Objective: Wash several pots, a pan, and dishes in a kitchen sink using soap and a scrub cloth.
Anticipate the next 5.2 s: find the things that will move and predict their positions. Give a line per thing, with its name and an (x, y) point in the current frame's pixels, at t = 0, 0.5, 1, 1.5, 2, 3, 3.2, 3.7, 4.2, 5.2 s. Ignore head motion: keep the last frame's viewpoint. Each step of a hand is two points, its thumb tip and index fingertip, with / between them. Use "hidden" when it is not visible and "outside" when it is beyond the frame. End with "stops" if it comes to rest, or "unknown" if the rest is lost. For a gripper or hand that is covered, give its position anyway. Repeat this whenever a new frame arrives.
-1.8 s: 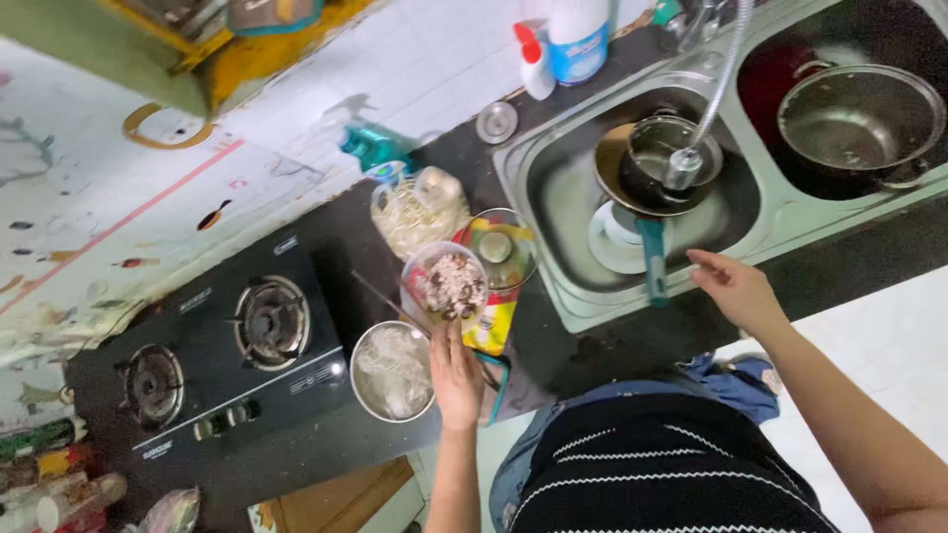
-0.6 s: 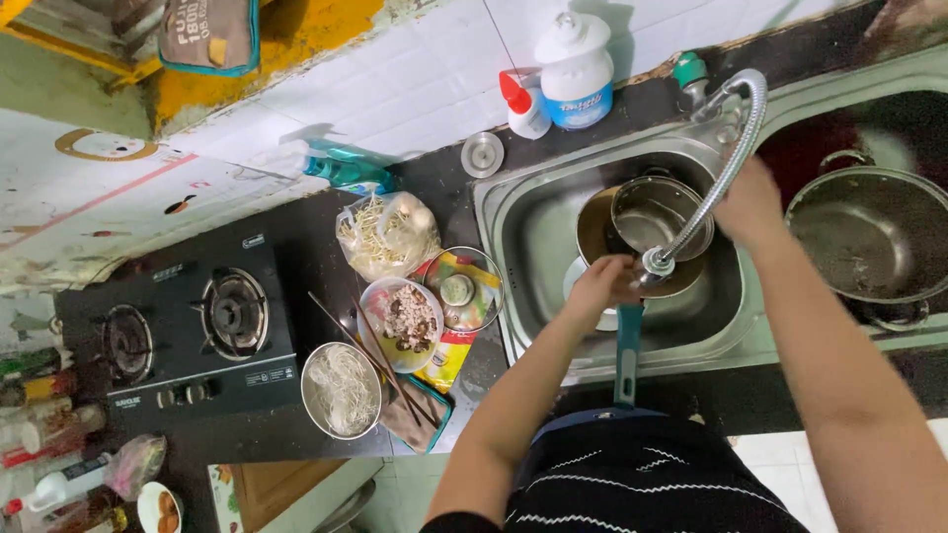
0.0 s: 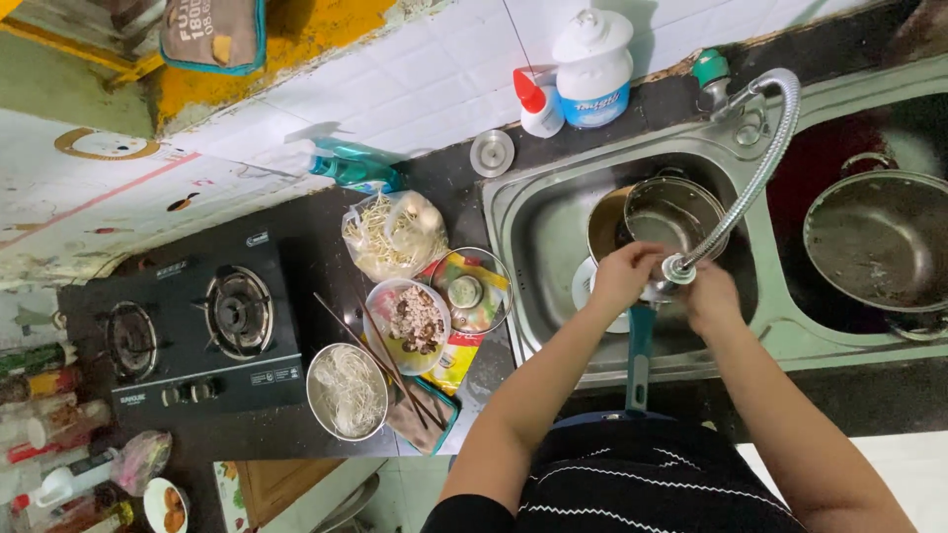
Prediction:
small black steel pot: (674, 221) (647, 238) (636, 252) (682, 267) (639, 261) (630, 295) (628, 276) (642, 327) (623, 357) (804, 405)
red mesh scrub cloth: (807, 166) (807, 166) (807, 166) (807, 166) (808, 171) (809, 177) (770, 184) (875, 147) (679, 336) (679, 336)
left hand: (656, 257)/(659, 250) (636, 275)/(637, 266) (606, 293)/(628, 287) (629, 307)/(649, 307) (628, 319)/(640, 307) (570, 324)/(574, 293) (583, 326)/(588, 296) (608, 382)/(626, 366) (593, 406)/(622, 394) (615, 109)/(552, 43)
right hand: (686, 262)/(676, 254) (652, 264)/(665, 231) (664, 266)/(675, 223) (784, 139)/(766, 134) (821, 79)/(812, 54) (773, 185)/(778, 173) (796, 182)/(803, 174) outside (678, 387)/(712, 333) (813, 468)/(807, 447)

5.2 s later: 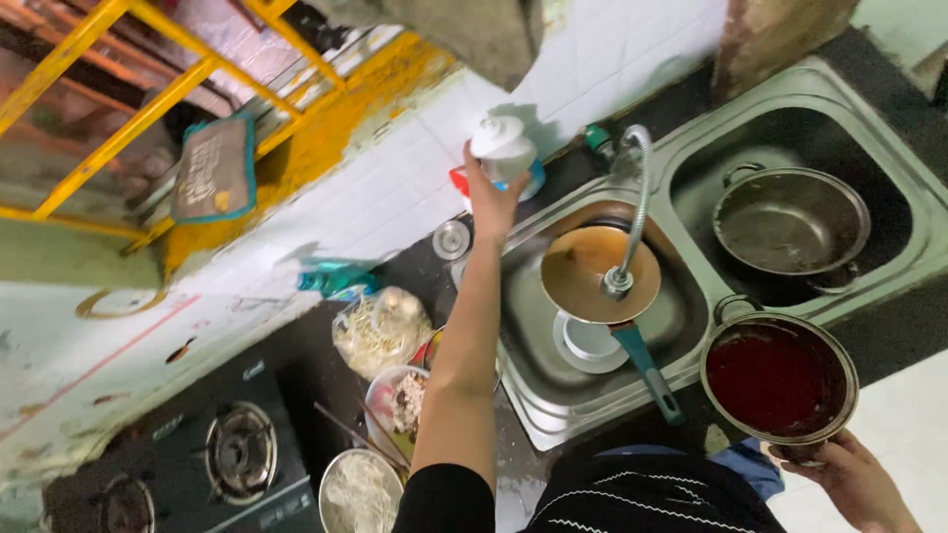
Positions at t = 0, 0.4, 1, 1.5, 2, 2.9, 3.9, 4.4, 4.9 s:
small black steel pot: (778, 378) (777, 394) (741, 371) (681, 387) (662, 393) (664, 375) (672, 318) (631, 296) (647, 304)
white dish soap bottle with blue label: (507, 155) (516, 173) (473, 268) (539, 441) (543, 469) (573, 441) (508, 153) stops
left hand: (529, 174)/(471, 142) (547, 180)/(515, 160) (480, 271)/(469, 249) (572, 449)/(569, 432) (584, 477)/(577, 465) (568, 483)/(576, 431) (511, 185)/(491, 176) (632, 166)/(626, 130) (650, 166)/(649, 161)
right hand: (817, 439)/(805, 423) (817, 450)/(804, 432) (787, 433)/(784, 410) (738, 444)/(726, 418) (723, 452)/(710, 423) (721, 433)/(709, 409) (731, 354)/(724, 344) (681, 320)/(673, 313) (699, 332)/(691, 323)

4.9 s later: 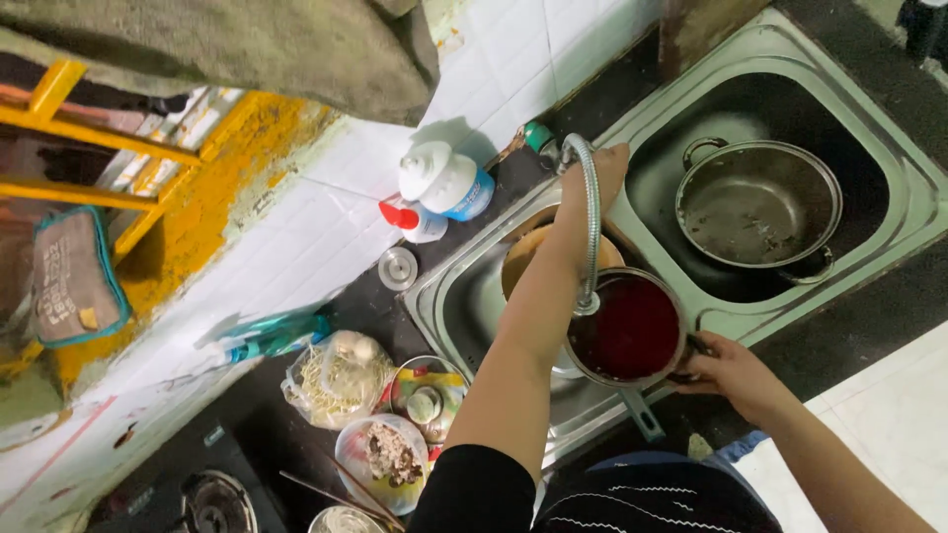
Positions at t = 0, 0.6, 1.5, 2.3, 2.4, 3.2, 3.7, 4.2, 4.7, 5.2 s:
small black steel pot: (625, 326) (714, 331) (703, 408) (646, 374) (634, 389) (619, 399) (631, 379) (648, 359) (603, 391) (585, 396)
red mesh scrub cloth: (631, 327) (631, 327) (642, 303) (628, 255) (669, 259) (616, 252) (671, 260) (697, 295) (654, 293) (625, 279)
left hand: (611, 163)/(609, 158) (548, 293)/(544, 284) (638, 398)/(635, 381) (642, 372)/(644, 328) (686, 375)/(684, 343) (611, 378)/(608, 360) (653, 351)/(669, 328) (682, 409)/(688, 376) (659, 386)/(651, 355) (638, 365)/(631, 343)
right hand: (683, 358)/(674, 340) (783, 393)/(772, 364) (795, 441)/(776, 414) (726, 434)/(716, 406) (710, 442)/(700, 411) (698, 429)/(684, 410) (712, 431)/(696, 400) (730, 399)/(718, 378) (674, 424)/(664, 393) (652, 426)/(640, 396)

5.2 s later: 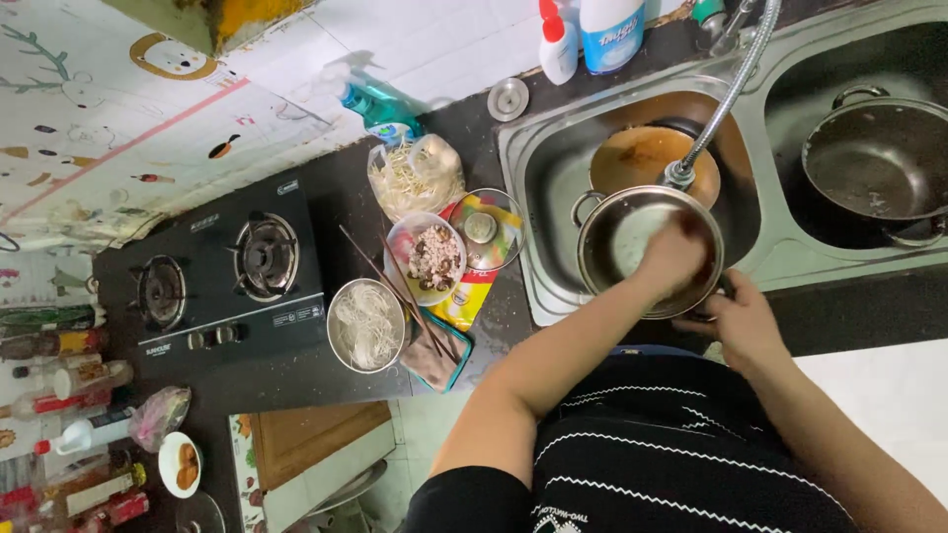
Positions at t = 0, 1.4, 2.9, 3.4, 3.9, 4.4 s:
small black steel pot: (650, 252) (610, 256) (542, 193) (566, 175) (618, 171) (616, 166)
frying pan with teal handle: (655, 167) (655, 167) (643, 201) (687, 253) (738, 238) (756, 234)
red mesh scrub cloth: (690, 231) (631, 232) hidden hidden hidden (653, 199)
left hand: (713, 245)/(713, 229) (655, 233)/(647, 235) (547, 240)/(551, 202) (573, 206)/(583, 190) (617, 202)/(623, 202) (649, 218)/(652, 200)
right hand: (706, 293)/(704, 269) (663, 292)/(656, 273) (739, 300)/(719, 279) (823, 386)/(819, 340) (808, 390)/(838, 381) (780, 391)/(796, 389)

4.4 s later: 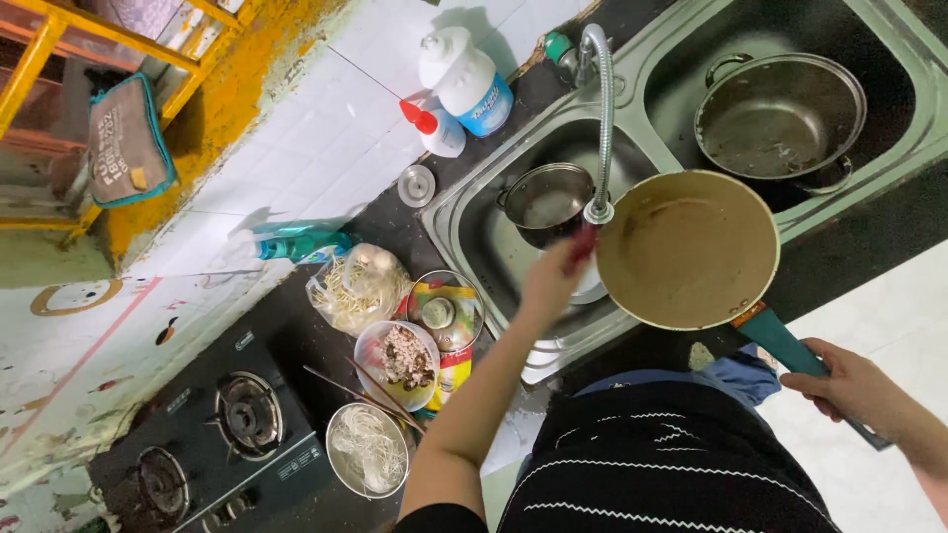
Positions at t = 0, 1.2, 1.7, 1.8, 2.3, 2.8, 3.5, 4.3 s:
frying pan with teal handle: (687, 250) (708, 239) (698, 239) (713, 232) (669, 248) (679, 241) (726, 198) (732, 204)
red mesh scrub cloth: (582, 243) (784, 267) (772, 203) (710, 165) (680, 174) (693, 175) (672, 196) (647, 213)
left hand: (586, 263)/(582, 243) (751, 301)/(783, 288) (740, 228)/(780, 214) (678, 193)/(706, 164) (659, 201)/(679, 166) (669, 212)/(697, 181) (695, 256)/(678, 200) (650, 265)/(666, 222)
right hand: (778, 382)/(793, 371) (778, 424)/(788, 386) (788, 421)/(809, 383) (790, 422)/(803, 384) (759, 423)/(770, 385) (768, 426)/(779, 386) (778, 405)/(796, 360) (821, 408)/(833, 368)

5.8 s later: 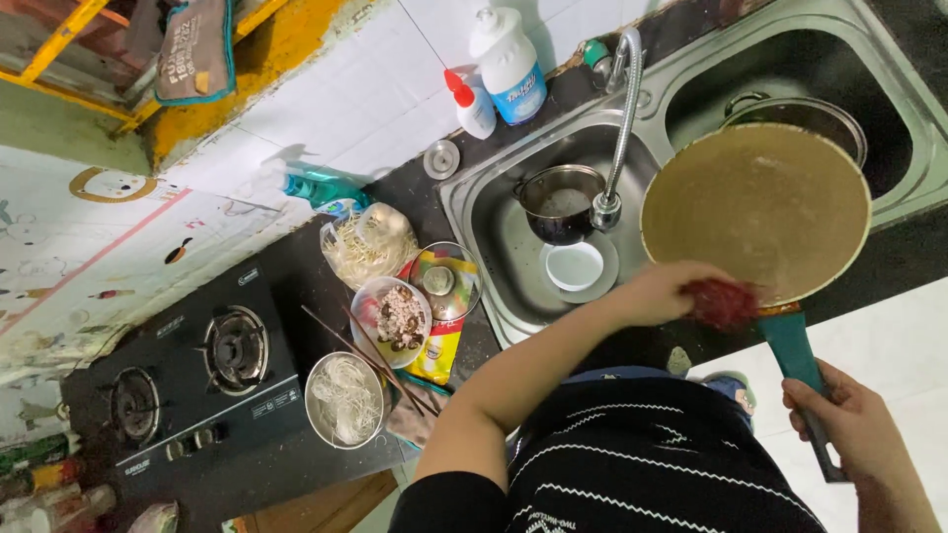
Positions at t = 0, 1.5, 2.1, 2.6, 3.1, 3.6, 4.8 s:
frying pan with teal handle: (755, 216) (639, 219) (635, 208) (676, 204) (624, 197) (610, 204) (649, 173)
red mesh scrub cloth: (721, 302) hidden hidden (567, 209) (565, 143) (631, 168) (600, 174)
left hand: (686, 305)/(735, 284) (632, 164)/(639, 151) (581, 201)/(602, 186) (576, 212)/(579, 201) (568, 177)/(566, 155) (612, 203)/(598, 198) (602, 216)/(602, 186)
right hand: (785, 382)/(785, 382) (713, 325)/(710, 330) (699, 323)/(698, 313) (736, 324)/(747, 315) (695, 305)/(698, 305) (681, 313)/(689, 320) (699, 295)/(709, 277)

